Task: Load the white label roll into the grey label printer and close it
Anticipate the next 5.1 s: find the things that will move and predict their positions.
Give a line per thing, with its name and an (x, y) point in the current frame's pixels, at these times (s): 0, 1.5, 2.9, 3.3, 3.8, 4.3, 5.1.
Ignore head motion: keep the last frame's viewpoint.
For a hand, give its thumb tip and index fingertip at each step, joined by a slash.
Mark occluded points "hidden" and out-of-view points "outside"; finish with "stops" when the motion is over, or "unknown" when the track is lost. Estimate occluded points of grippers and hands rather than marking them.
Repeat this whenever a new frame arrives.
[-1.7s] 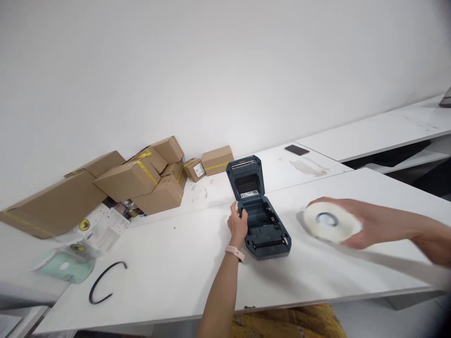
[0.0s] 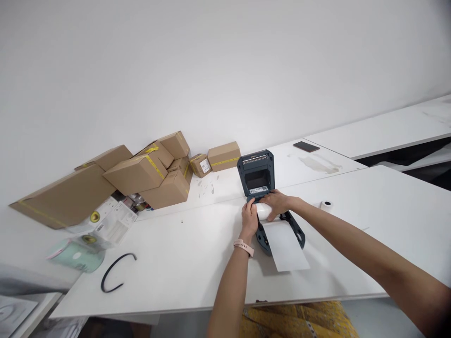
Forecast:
grey label printer: (266, 205) (274, 218) stops
left hand: (253, 205)/(254, 199) (251, 224)/(245, 217) (265, 228)/(254, 219) (264, 242)/(255, 230) (252, 255)/(252, 245) (273, 255)/(294, 277) (281, 260)/(298, 295)
right hand: (269, 222)/(258, 204) (301, 231)/(292, 210) (297, 227)/(294, 218) (295, 232)/(288, 215) (287, 233)/(277, 223) stops

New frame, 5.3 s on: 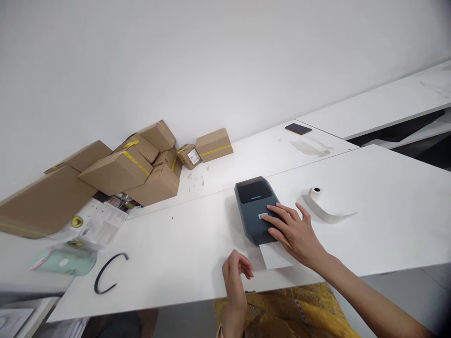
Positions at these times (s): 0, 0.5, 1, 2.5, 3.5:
grey label printer: (259, 210) (261, 211) (261, 210) (254, 195) (255, 194)
left hand: (235, 251)/(250, 269) (246, 230)/(240, 215) (244, 233)/(239, 221) (242, 199)/(236, 196) (239, 199)/(235, 195)
right hand: (270, 227)/(262, 217) (287, 219)/(278, 203) (290, 218)/(283, 202) (248, 139)/(253, 129) (261, 208)/(247, 196)

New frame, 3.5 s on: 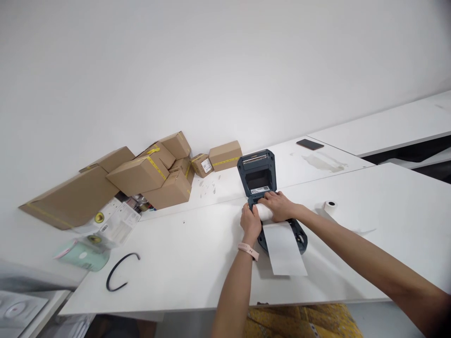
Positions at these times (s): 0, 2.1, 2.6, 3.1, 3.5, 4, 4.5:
small white paper roll: (330, 207) (330, 207) (331, 207) (315, 252) (269, 213) (267, 215) (273, 218)
large white label roll: (264, 211) (376, 209) stops
right hand: (275, 217)/(261, 204) (401, 197)/(403, 187) (331, 209)/(328, 201) (314, 260)/(295, 252) (269, 213)/(267, 211) (262, 213)/(262, 208) (271, 221)/(266, 218)

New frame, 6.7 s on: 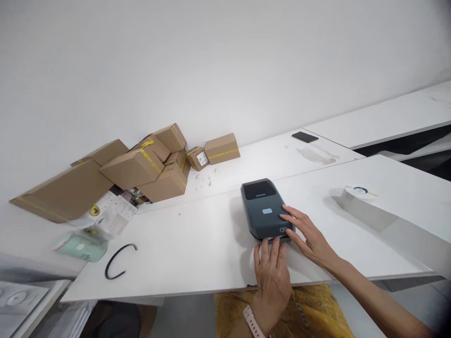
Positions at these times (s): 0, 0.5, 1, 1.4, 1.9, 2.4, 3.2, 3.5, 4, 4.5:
large white label roll: (359, 197) (359, 197) (359, 197) (359, 197) (359, 197) (359, 197) (305, 193) (285, 189) stops
left hand: (278, 263)/(284, 244) (277, 236)/(280, 223) (281, 233)/(285, 235) (281, 243)/(285, 242) (257, 224)/(241, 212) (259, 218)/(248, 209) (230, 239)/(227, 234) (230, 238)/(227, 234) (262, 234)/(259, 222) (273, 235)/(263, 210)
right hand: (289, 230)/(281, 216) (286, 210)/(277, 199) (284, 208)/(274, 199) (287, 225)/(276, 214) (285, 218)/(279, 218) (282, 214)/(284, 204) (297, 195)/(304, 185) (277, 193)/(284, 181) (293, 242)/(282, 257) (278, 241)/(279, 256)

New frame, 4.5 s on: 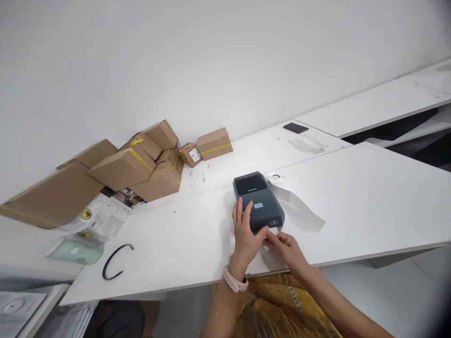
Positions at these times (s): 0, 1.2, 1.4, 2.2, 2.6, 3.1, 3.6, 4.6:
grey label printer: (258, 202) (258, 201) (258, 202) (256, 195) stops
small white paper roll: hidden hidden hidden (251, 197) (251, 197) (250, 196) (260, 187) (301, 185)
left hand: (262, 226)/(252, 203) (263, 221)/(261, 205) (264, 224)/(259, 206) (240, 205)/(231, 196) (244, 191)/(232, 185) (241, 194)/(233, 183) stops
right hand: (267, 232)/(269, 246) (284, 239)/(280, 251) (288, 230)/(282, 230) (252, 148)/(247, 145) (258, 143)/(259, 137) (248, 199)/(248, 195) (270, 189)/(264, 181) (308, 184)/(301, 175)

